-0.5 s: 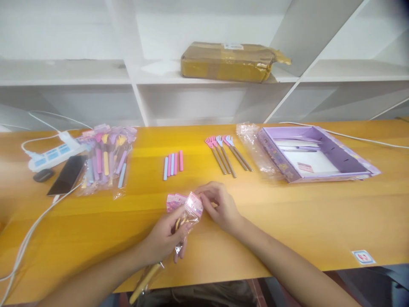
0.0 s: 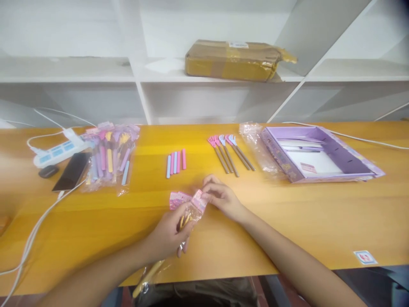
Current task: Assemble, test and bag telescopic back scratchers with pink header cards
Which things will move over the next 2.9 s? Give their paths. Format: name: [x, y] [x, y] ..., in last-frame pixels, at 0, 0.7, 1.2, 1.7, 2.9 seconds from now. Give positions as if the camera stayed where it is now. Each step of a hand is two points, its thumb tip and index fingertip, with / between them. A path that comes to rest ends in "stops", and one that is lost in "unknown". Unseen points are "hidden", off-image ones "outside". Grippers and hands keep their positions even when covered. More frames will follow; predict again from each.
yellow telescopic back scratcher: [160, 262] [151, 256] [206, 213] [207, 217] [207, 219]
clear plastic sleeve bag: [181, 235] [158, 251] [241, 190] [244, 190] [263, 144]
pink header card: [199, 201] [178, 202] stops
left hand: [196, 221]/[199, 207] [195, 221]/[194, 221] [196, 240]/[194, 240] [198, 237]/[196, 242] [197, 235]/[196, 245]
right hand: [204, 193]/[204, 196] [197, 215]/[193, 213] [265, 154]/[262, 160] [248, 188]/[245, 185] [272, 137]/[271, 135]

